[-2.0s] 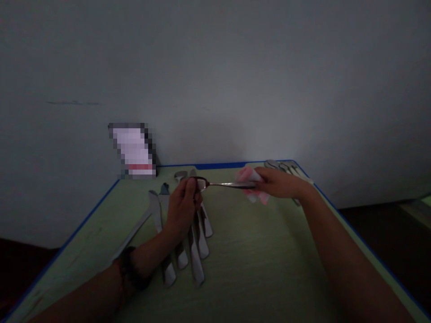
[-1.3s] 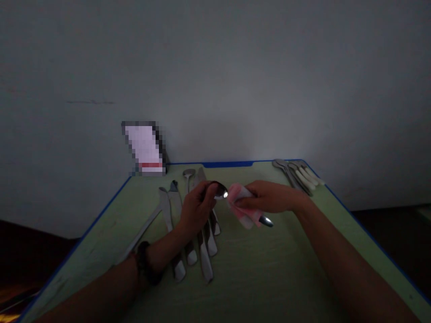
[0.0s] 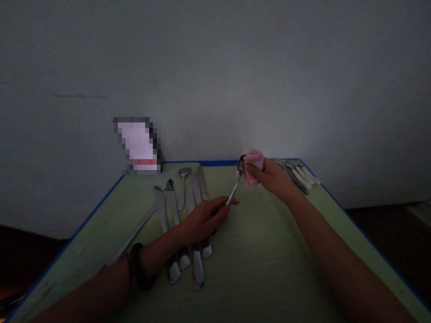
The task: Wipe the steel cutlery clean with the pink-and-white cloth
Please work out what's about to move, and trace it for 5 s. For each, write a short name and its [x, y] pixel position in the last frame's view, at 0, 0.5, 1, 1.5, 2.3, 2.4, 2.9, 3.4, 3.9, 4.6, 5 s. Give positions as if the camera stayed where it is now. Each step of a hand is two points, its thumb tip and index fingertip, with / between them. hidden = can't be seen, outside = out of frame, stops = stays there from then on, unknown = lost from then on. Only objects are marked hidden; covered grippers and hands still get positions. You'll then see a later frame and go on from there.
steel spoon: [236, 184] [240, 186] [237, 183] [228, 175] [268, 170] [267, 176] [268, 176] stops
pink-and-white cloth: [253, 167] [253, 163] [251, 165] [233, 191] [230, 192] [230, 192] [230, 192] [230, 192] [223, 195] [220, 187] [246, 172]
steel spoon: [184, 186] [184, 186] [184, 186] [184, 186] [184, 186] [184, 186] [184, 186] [184, 186] [184, 174] [194, 171] [219, 180]
left hand: [229, 209]/[238, 205] [227, 207]/[236, 204] [225, 199]/[225, 213] [218, 189]/[220, 203] [231, 205]/[229, 219] [231, 205]/[229, 219] [232, 207]/[229, 221] [231, 208]/[229, 222] [200, 185]/[195, 185] [193, 185]/[190, 189] [218, 191]/[216, 200]
right hand: [248, 165]/[247, 169] [252, 171]/[247, 161] [247, 161]/[245, 168] [230, 177]/[229, 170] [268, 173]/[270, 174] [265, 178]/[268, 176] [273, 178]/[273, 180] [270, 174]/[274, 173] [229, 187]/[229, 186] [219, 192]/[224, 192] [250, 171]/[246, 172]

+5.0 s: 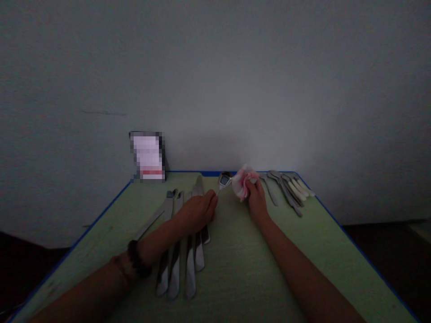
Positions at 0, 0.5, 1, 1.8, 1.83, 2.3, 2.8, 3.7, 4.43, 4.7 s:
pink-and-white cloth: [244, 182] [240, 189] [241, 186] [237, 185] [236, 185] [239, 186] [236, 188] [242, 183] stops
steel spoon: [220, 189] [223, 185] [222, 186] [225, 193] [226, 193] [229, 196] [230, 195] [230, 196] [228, 191] [228, 191]
left hand: [219, 200]/[216, 209] [216, 198]/[221, 198] [216, 200]/[220, 198] [222, 203]/[224, 210] [222, 203]/[224, 210] [224, 206]/[225, 215] [225, 211]/[219, 221] [225, 211]/[213, 228] [221, 204]/[227, 202] [220, 203]/[226, 202]
right hand: [249, 182]/[245, 182] [247, 180]/[238, 180] [246, 180]/[236, 181] [247, 181]/[240, 182] [245, 183]/[239, 181] [241, 184]/[239, 182] [238, 186]/[233, 193] [243, 182]/[238, 182] [250, 177]/[241, 177] [249, 178]/[241, 177]

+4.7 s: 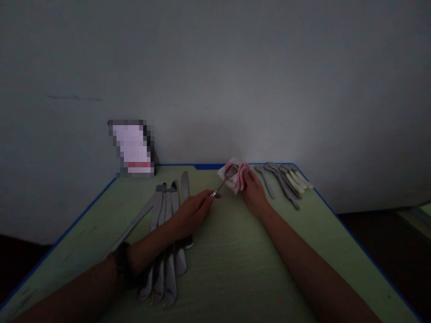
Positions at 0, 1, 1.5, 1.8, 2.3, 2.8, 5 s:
left hand: [214, 198]/[220, 196] [216, 203]/[222, 198] [220, 209]/[218, 215] [218, 207]/[216, 212] [217, 208]/[211, 220] [218, 209]/[208, 223] [220, 212]/[213, 218]
right hand: [244, 171]/[237, 170] [235, 178]/[234, 175] [246, 171]/[238, 177] [238, 175]/[235, 178] [257, 164]/[241, 167] [241, 172]/[234, 173] [242, 172]/[234, 173]

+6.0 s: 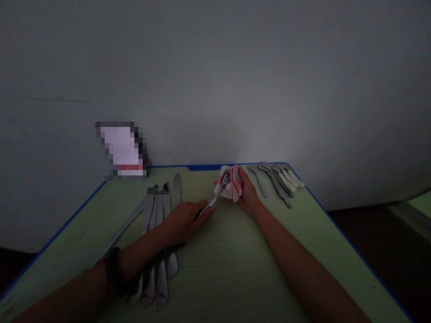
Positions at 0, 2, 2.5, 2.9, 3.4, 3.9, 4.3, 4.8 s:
steel spoon: [217, 196] [213, 190] [209, 188] [218, 192] [225, 197] [221, 194] [217, 190] [212, 191]
left hand: [213, 211]/[206, 219] [206, 201]/[208, 186] [204, 199]/[206, 187] [205, 206]/[212, 202] [216, 221]/[227, 212] [214, 218]/[218, 212] [208, 207]/[215, 204] [209, 204]/[212, 190]
right hand: [240, 168]/[226, 173] [241, 167]/[229, 171] [230, 178]/[226, 176] [232, 174]/[229, 175] [232, 175]/[229, 172] [232, 174]/[228, 173] [244, 168]/[235, 171] [228, 180]/[226, 178]

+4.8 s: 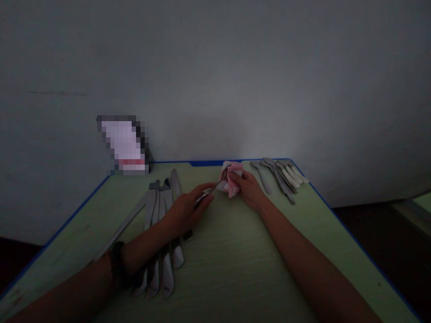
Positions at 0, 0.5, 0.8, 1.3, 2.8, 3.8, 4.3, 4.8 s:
pink-and-white cloth: [230, 178] [233, 177] [238, 171] [227, 177] hidden [222, 181] [220, 178] [230, 176]
left hand: [212, 199]/[215, 185] [213, 200]/[216, 199] [213, 201]/[217, 204] [208, 197]/[211, 206] [214, 198]/[218, 205] [215, 204]/[212, 215] [213, 199]/[217, 207] [214, 198]/[218, 201]
right hand: [231, 175]/[229, 174] [237, 169]/[231, 172] [247, 162]/[239, 162] [228, 178]/[227, 166] unknown

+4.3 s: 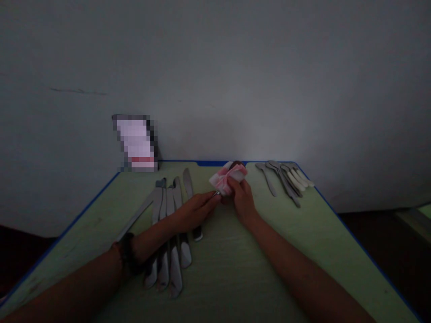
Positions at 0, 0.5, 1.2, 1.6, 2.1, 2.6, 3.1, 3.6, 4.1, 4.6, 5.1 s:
pink-and-white cloth: [227, 178] [236, 176] [233, 176] [233, 177] [234, 176] [237, 175] [243, 175] [235, 177] [239, 176] [229, 181] [238, 176]
left hand: [220, 199]/[223, 206] [221, 197]/[225, 201] [221, 199]/[224, 202] [221, 198]/[224, 201] [220, 199]/[225, 199] [220, 197]/[225, 199] [221, 202]/[222, 210] [221, 200]/[213, 216] [216, 201]/[206, 219] [219, 200]/[208, 218] [221, 204]/[210, 221]
right hand: [232, 177]/[229, 181] [239, 176]/[234, 175] [236, 176]/[232, 176] [235, 175]/[232, 177] [232, 181]/[235, 176] [240, 171]/[236, 173] [246, 169]/[243, 171] [239, 172]/[236, 173] [241, 172]/[237, 173] [232, 175]/[230, 176] [239, 172]/[236, 173]

